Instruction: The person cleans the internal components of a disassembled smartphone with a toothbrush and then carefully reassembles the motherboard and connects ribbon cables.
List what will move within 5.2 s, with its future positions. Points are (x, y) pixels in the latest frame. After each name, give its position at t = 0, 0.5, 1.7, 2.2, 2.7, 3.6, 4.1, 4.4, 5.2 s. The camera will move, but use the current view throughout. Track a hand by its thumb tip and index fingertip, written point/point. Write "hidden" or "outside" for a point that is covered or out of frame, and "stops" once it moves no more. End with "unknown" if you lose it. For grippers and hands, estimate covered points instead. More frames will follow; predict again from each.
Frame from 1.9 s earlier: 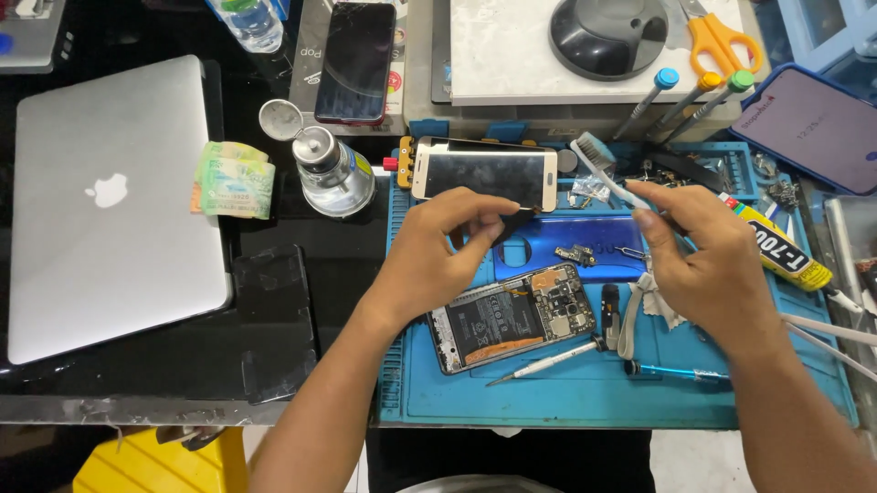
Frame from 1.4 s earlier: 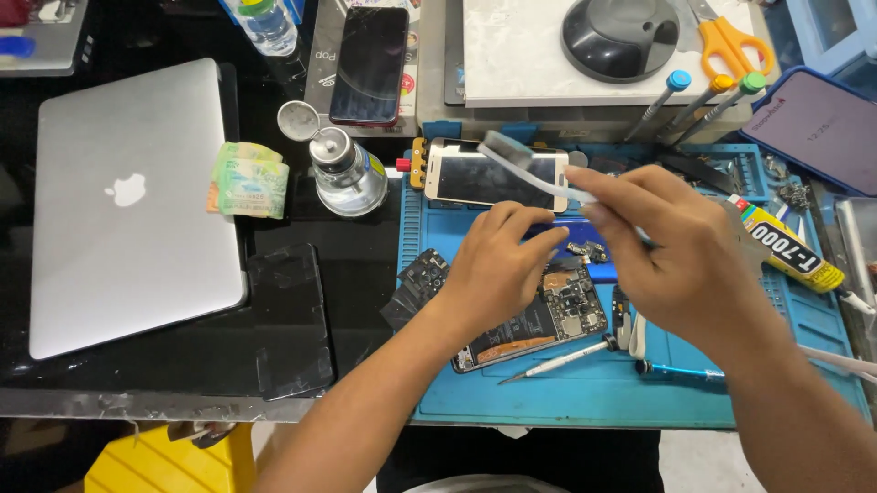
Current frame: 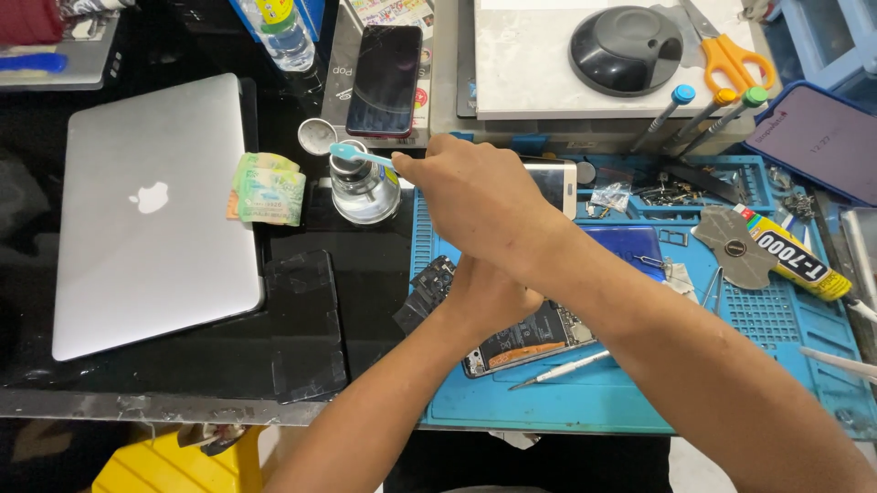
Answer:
light blue and white toothbrush: (408, 167) (507, 178) (627, 382) (622, 363) (634, 395) (613, 367) (627, 398) (627, 398) (617, 368)
left hand: (532, 263)/(530, 277) (541, 264)/(537, 252) (530, 344)/(536, 296) stops
right hand: (446, 188)/(399, 166) (511, 188)/(482, 155) (649, 413)/(627, 367) (645, 403)/(625, 355) (656, 428)/(631, 378) (631, 416)/(614, 360) (645, 430)/(624, 377) (651, 435)/(628, 383) (639, 415)/(619, 360)

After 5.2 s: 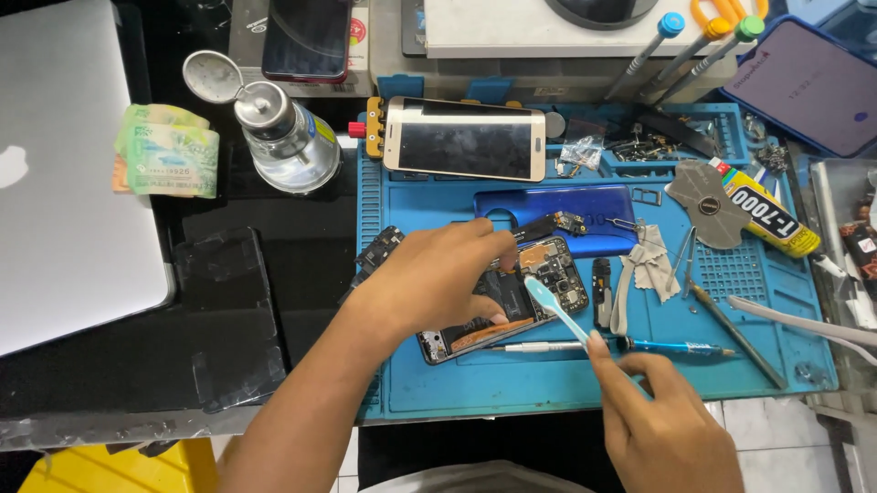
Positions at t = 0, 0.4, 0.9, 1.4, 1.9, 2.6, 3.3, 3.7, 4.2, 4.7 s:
light blue and white toothbrush: (589, 344) (587, 340) (599, 362) (654, 358) (673, 352) (646, 275) (684, 312) (667, 318) (663, 315) (676, 321)
disassembled smartphone with exposed battery: (503, 300) (502, 301) (503, 301) (501, 300) (505, 301) (547, 252) (565, 317) (571, 329) (565, 322) (565, 324)
left hand: (495, 321)/(503, 272) (494, 321)/(503, 270) (494, 321)/(504, 271) (499, 321)/(494, 262) (507, 327)/(485, 263) (555, 254)/(541, 218) (567, 289)/(573, 284) (574, 302)/(554, 307) (569, 300)/(541, 305) (570, 299)/(536, 302)
right hand: (612, 391)/(592, 335) (614, 392)/(593, 334) (626, 400)/(600, 344) (662, 392)/(653, 341) (675, 378)/(676, 332) (617, 307)/(616, 257) (694, 331)/(680, 286) (708, 330)/(669, 294) (690, 328)/(656, 292) (696, 330)/(662, 294)

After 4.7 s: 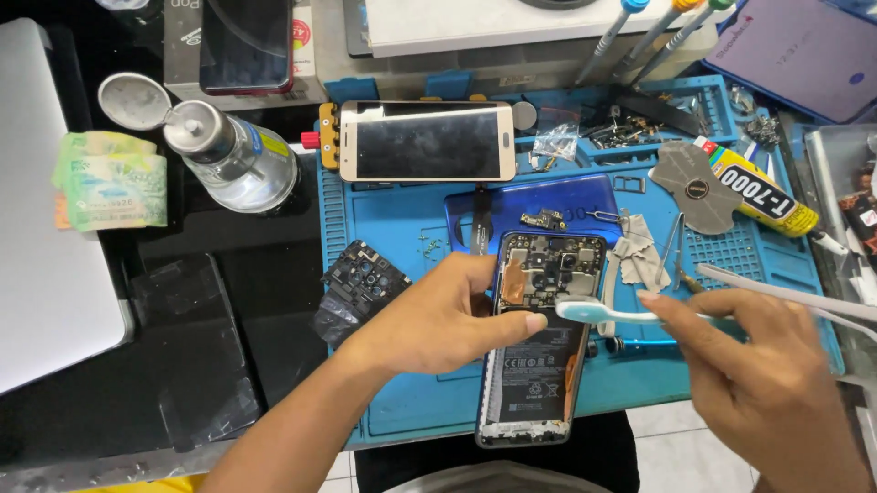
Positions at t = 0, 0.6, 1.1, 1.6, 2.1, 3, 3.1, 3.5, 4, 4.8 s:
light blue and white toothbrush: (665, 319) (714, 316) (706, 342) (646, 326) (642, 318) (623, 303) (636, 300) (633, 292) (658, 290) (642, 282)
disassembled smartphone with exposed battery: (540, 338) (535, 331) (536, 334) (531, 332) (530, 326) (519, 322) (513, 320) (517, 324) (518, 322) (512, 314)
left hand: (544, 311)/(508, 316) (535, 307)/(509, 314) (534, 306)/(501, 310) (532, 306)/(515, 312) (533, 304)/(502, 310) (521, 296)/(491, 302) (520, 291)/(474, 296) (519, 290)/(501, 295) (522, 291)/(502, 297) (517, 287)/(506, 288)
right hand: (687, 326)/(648, 292) (721, 328)/(703, 287) (697, 354)/(692, 297) (675, 343)/(647, 296) (666, 334)/(631, 293) (654, 335)/(619, 281) (668, 332)/(632, 275) (669, 313)/(628, 264) (673, 315)/(637, 261) (662, 310)/(623, 257)

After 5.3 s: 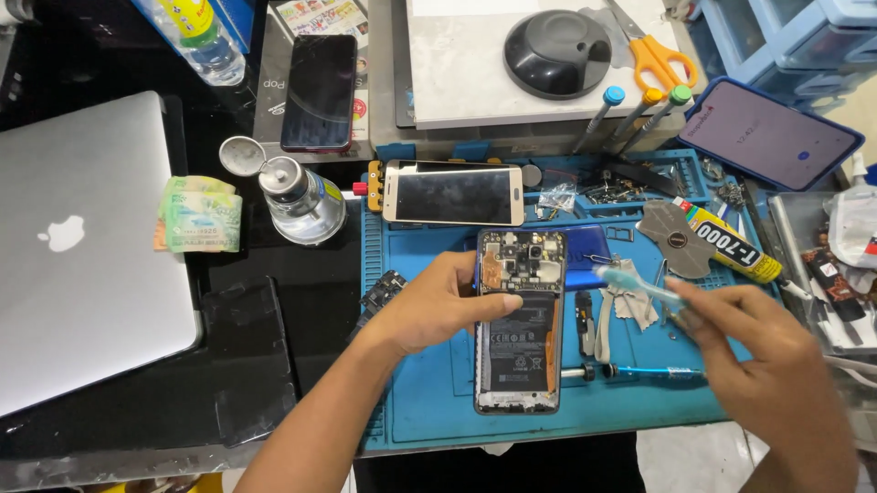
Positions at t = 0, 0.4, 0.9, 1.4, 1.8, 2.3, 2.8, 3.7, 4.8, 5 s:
light blue and white toothbrush: (681, 301) (699, 240) (682, 276) stops
disassembled smartphone with exposed battery: (521, 320) (510, 290) (511, 273) (523, 289) (523, 275) (524, 274) (512, 259) (511, 262) (547, 318) (547, 320)
left hand: (519, 298)/(507, 302) (503, 267)/(499, 264) (506, 265)/(510, 239) (521, 280)/(521, 242) (509, 263)/(515, 230) (505, 260)/(511, 234) (490, 248)/(495, 221) (487, 247)/(495, 222) (520, 300)/(539, 278) (519, 301)/(537, 280)
right hand: (691, 322)/(676, 275) (692, 260)/(703, 224) (678, 282)/(680, 245) (566, 242)/(560, 222) (561, 253)/(558, 224) (556, 267)/(558, 226) (558, 271)/(555, 226) (560, 275)/(556, 230) (585, 308)/(564, 224) (586, 312)/(564, 228)

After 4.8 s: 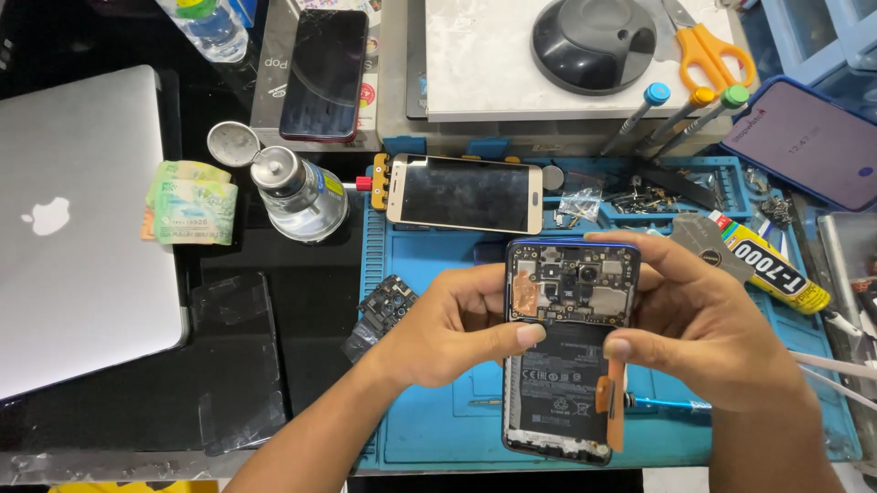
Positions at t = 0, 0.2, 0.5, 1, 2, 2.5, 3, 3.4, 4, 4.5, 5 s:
disassembled smartphone with exposed battery: (567, 349) (568, 351) (566, 351) (565, 344) (448, 229) (435, 212) (427, 210) (425, 209) (458, 234) (470, 243) (484, 255)
black ribbon cable: hidden hidden hidden hidden hidden hidden hidden hidden (625, 210) (532, 267) (512, 284)
left hand: (537, 328)/(560, 302) (537, 329)/(558, 304) (537, 333)/(558, 305) (539, 337)/(564, 301) (424, 204)/(425, 179) (409, 198)/(400, 170) (398, 185)/(393, 176) (396, 185)/(389, 177) (441, 214)/(440, 194) (453, 223)/(451, 197) (494, 251)/(473, 212)
right hand: (612, 341)/(592, 239) (614, 347)/(592, 244) (612, 349)/(592, 243) (604, 334)/(589, 243) (716, 228)/(718, 220) (504, 329)/(492, 312) (502, 321)/(506, 305) (502, 320)/(497, 305) (674, 274)/(673, 246) (555, 347)/(559, 319) (509, 355)/(511, 336)

